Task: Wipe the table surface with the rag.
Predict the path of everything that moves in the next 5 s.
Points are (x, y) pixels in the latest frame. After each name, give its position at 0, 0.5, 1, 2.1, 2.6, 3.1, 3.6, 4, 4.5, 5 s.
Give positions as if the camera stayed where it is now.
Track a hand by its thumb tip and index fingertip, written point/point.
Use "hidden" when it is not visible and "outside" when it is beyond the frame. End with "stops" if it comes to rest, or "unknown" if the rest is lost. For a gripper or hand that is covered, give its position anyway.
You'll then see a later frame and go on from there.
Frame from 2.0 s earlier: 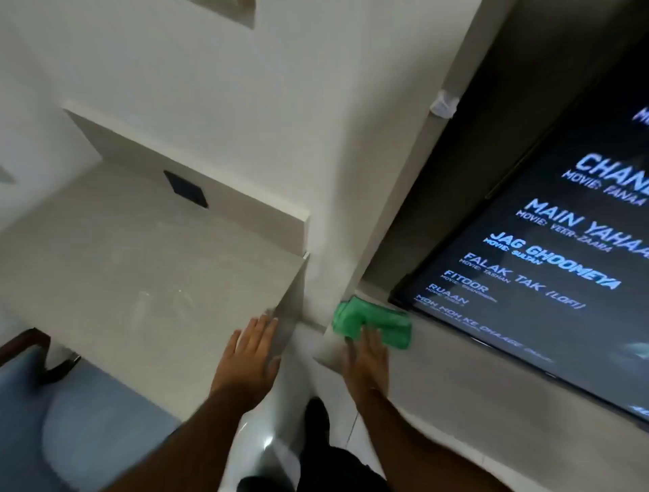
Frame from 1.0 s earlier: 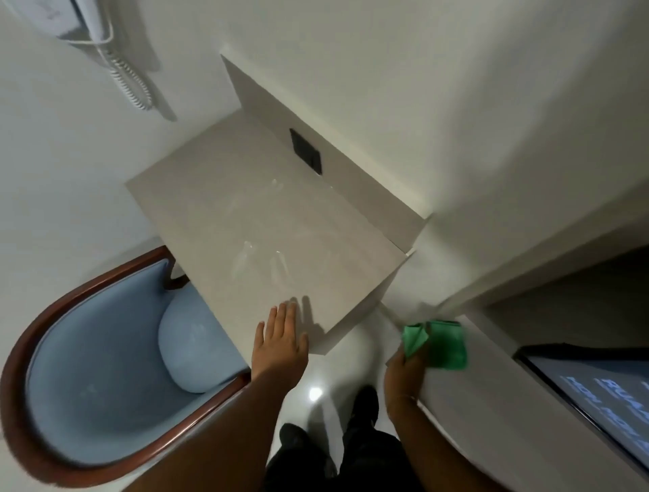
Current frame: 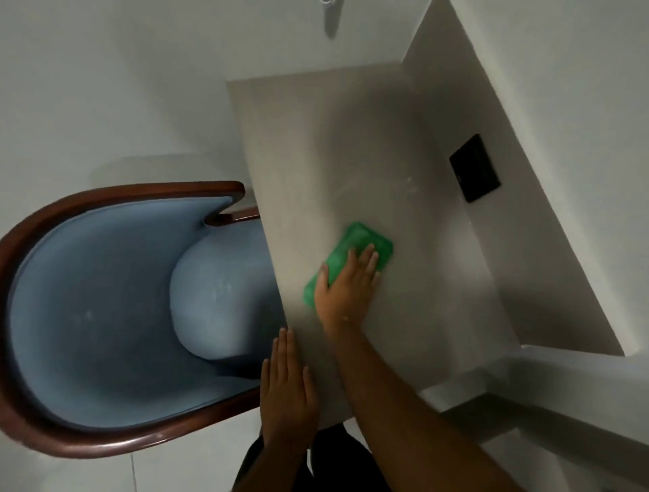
green rag: (348, 264) (322, 301) (307, 281) (378, 280) (467, 265) (336, 264) (416, 183) (321, 215) (374, 137) (274, 153)
left hand: (303, 368)/(287, 334) (308, 356)/(289, 324) (294, 340)/(275, 315) (319, 312)/(299, 286) (323, 311)/(303, 284) (322, 315)/(301, 288) (309, 272)/(284, 252) (287, 223)/(265, 201) (289, 221)/(270, 201) (295, 217)/(272, 199)
right hand: (326, 268)/(353, 254) (309, 336)/(313, 298) (292, 307)/(298, 275) (364, 302)/(371, 269) (450, 263)/(465, 240) (326, 293)/(325, 260) (397, 187)/(413, 165) (313, 234)/(309, 208) (356, 140)/(369, 120) (264, 169)/(261, 141)

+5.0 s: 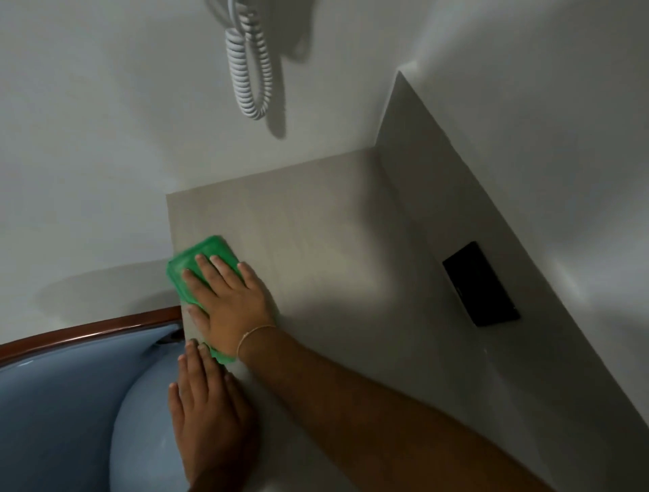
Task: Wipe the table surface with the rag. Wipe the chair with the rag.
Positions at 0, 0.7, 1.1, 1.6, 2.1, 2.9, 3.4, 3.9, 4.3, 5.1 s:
green rag: (208, 284) (340, 301) (353, 410) (445, 345) (384, 431) outside outside outside outside outside
left hand: (230, 378)/(204, 347) (226, 377)/(199, 346) (231, 383)/(204, 349) (225, 379)/(199, 347) (231, 393)/(204, 362) outside outside outside outside outside
right hand: (195, 306)/(194, 268) (315, 324)/(327, 287) (335, 450)/(338, 398) (423, 352)/(442, 316) (353, 468)/(371, 413) outside/(359, 481) outside outside outside outside/(35, 441)

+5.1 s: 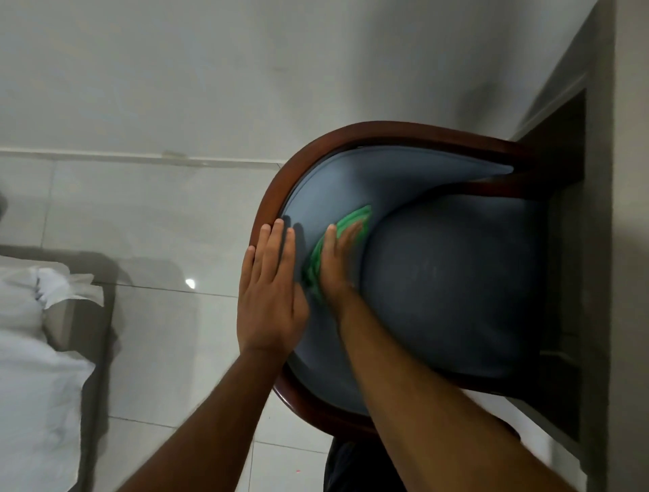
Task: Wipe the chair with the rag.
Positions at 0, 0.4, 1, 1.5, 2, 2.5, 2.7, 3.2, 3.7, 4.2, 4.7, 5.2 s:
green rag: (331, 246) (417, 378) (338, 310) (369, 205) (363, 355) (389, 329) (464, 288) (403, 293) (462, 219) (397, 318) (508, 252) (391, 265)
left hand: (291, 281)/(285, 231) (294, 280)/(289, 228) (295, 281)/(290, 229) (295, 282)/(289, 230) (295, 281)/(289, 231) (298, 282)/(293, 232) (365, 336)/(365, 285) (390, 353)/(376, 314) (397, 356)/(381, 324) (392, 355)/(380, 326) stops
right hand: (329, 229)/(356, 224) (391, 361)/(392, 339) (333, 277)/(347, 280) (377, 192)/(369, 193) (352, 344)/(348, 324) (387, 315)/(385, 300) (463, 279)/(476, 263) (391, 315)/(383, 288) (449, 232)/(455, 214) (398, 347)/(383, 330) (486, 265)/(501, 245) (381, 295)/(379, 269)

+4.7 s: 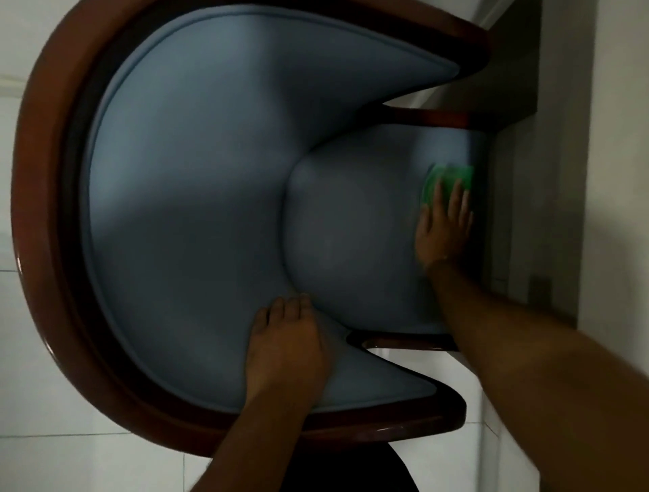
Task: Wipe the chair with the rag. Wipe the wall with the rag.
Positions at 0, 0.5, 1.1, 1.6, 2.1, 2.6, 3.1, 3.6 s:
green rag: (447, 193) (314, 216) (371, 219) hidden hidden hidden hidden outside
left hand: (312, 330)/(300, 290) (308, 333)/(298, 294) (316, 341)/(309, 301) unknown
right hand: (424, 210)/(439, 185) (303, 254)/(300, 222) (387, 266)/(370, 221) unknown

